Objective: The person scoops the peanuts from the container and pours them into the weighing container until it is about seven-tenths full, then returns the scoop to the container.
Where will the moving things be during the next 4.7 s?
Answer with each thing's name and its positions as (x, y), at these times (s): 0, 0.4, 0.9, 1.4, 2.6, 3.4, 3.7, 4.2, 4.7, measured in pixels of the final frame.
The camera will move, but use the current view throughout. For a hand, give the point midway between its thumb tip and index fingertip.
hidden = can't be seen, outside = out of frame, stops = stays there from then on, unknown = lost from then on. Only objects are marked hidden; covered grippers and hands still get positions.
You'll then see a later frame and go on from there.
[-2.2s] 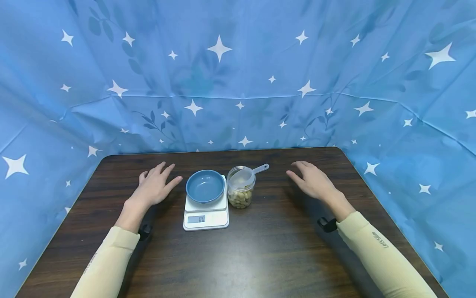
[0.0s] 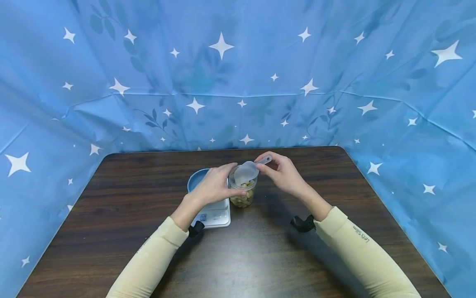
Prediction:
right hand: (259, 164) (258, 161) (250, 164) (245, 173) (241, 172) (246, 162) (250, 159) (248, 164) (257, 160)

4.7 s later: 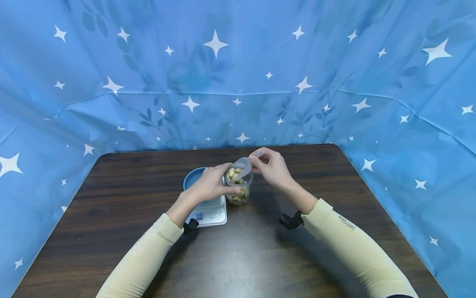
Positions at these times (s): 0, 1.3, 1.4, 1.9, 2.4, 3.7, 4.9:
translucent plastic scoop: (243, 167) (249, 166) (248, 166) (249, 166) (251, 166) (232, 162) (245, 158)
scoopful of peanuts: (234, 175) (236, 171) (236, 171) (237, 171) (238, 169) (221, 167) (203, 185)
left hand: (242, 178) (242, 179) (242, 178) (241, 176) (238, 175) (202, 185) (202, 185)
right hand: (252, 158) (265, 158) (266, 158) (266, 159) (270, 160) (249, 155) (259, 148)

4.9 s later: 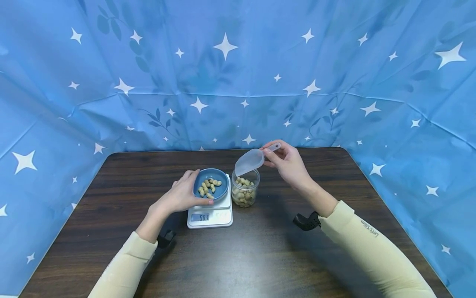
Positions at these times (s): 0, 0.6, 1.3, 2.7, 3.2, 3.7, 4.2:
translucent plastic scoop: (252, 160) (254, 167) (250, 173) (244, 173) (244, 172) (245, 171) (242, 179)
left hand: (209, 185) (220, 177) (242, 177) (246, 178) stops
right hand: (267, 150) (261, 157) (249, 167) (242, 170) (245, 165) (247, 162) (242, 172)

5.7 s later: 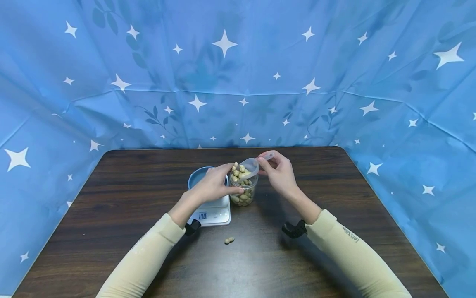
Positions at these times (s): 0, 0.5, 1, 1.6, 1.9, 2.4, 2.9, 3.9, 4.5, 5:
translucent plastic scoop: (250, 167) (251, 167) (253, 166) (255, 165) (256, 165) (259, 165) (256, 163) (237, 163) (236, 161) (252, 156)
scoopful of peanuts: (239, 172) (240, 172) (241, 170) (242, 168) (243, 167) (247, 165) (244, 163) (227, 167) (211, 183) (211, 183)
left hand: (245, 178) (245, 176) (245, 176) (244, 175) (244, 175) (244, 175) (241, 176) (206, 182) stops
right hand: (261, 158) (266, 159) (271, 159) (273, 159) (275, 160) (277, 161) (274, 157) (254, 155) (251, 151) (267, 147)

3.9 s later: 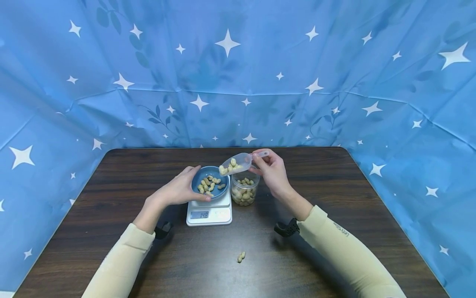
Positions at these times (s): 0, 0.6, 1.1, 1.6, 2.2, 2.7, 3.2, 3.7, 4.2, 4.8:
translucent plastic scoop: (239, 163) (238, 161) (254, 156) (256, 163) (252, 169) (250, 172) (248, 176) (247, 174) (246, 171) (249, 166)
scoopful of peanuts: (229, 167) (213, 183) (213, 183) hidden hidden hidden hidden hidden hidden hidden
left hand: (208, 181) (208, 182) (208, 182) (218, 173) (241, 176) (245, 176) stops
right hand: (257, 155) (254, 151) (270, 147) (267, 152) (255, 157) (249, 165) (247, 171) (248, 165) (250, 159) (259, 155)

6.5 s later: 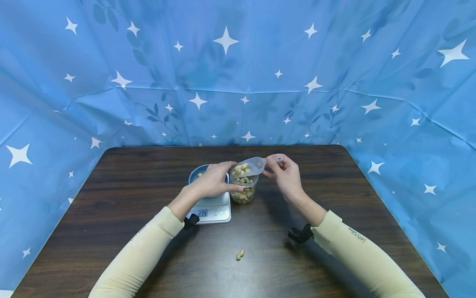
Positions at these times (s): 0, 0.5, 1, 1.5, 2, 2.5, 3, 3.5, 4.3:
translucent plastic scoop: (252, 166) (254, 166) (251, 160) (242, 159) (234, 158) (241, 155) (253, 155) (251, 163) (247, 170)
scoopful of peanuts: (241, 171) (243, 168) (239, 162) (231, 161) (216, 167) (209, 179) (209, 179) hidden hidden
left hand: (245, 176) (244, 175) (234, 171) (211, 178) (208, 180) (209, 178) (219, 172) (234, 173) (244, 174)
right hand: (271, 158) (274, 158) (270, 152) (260, 150) (249, 150) (258, 146) (271, 145) (261, 153) (247, 163)

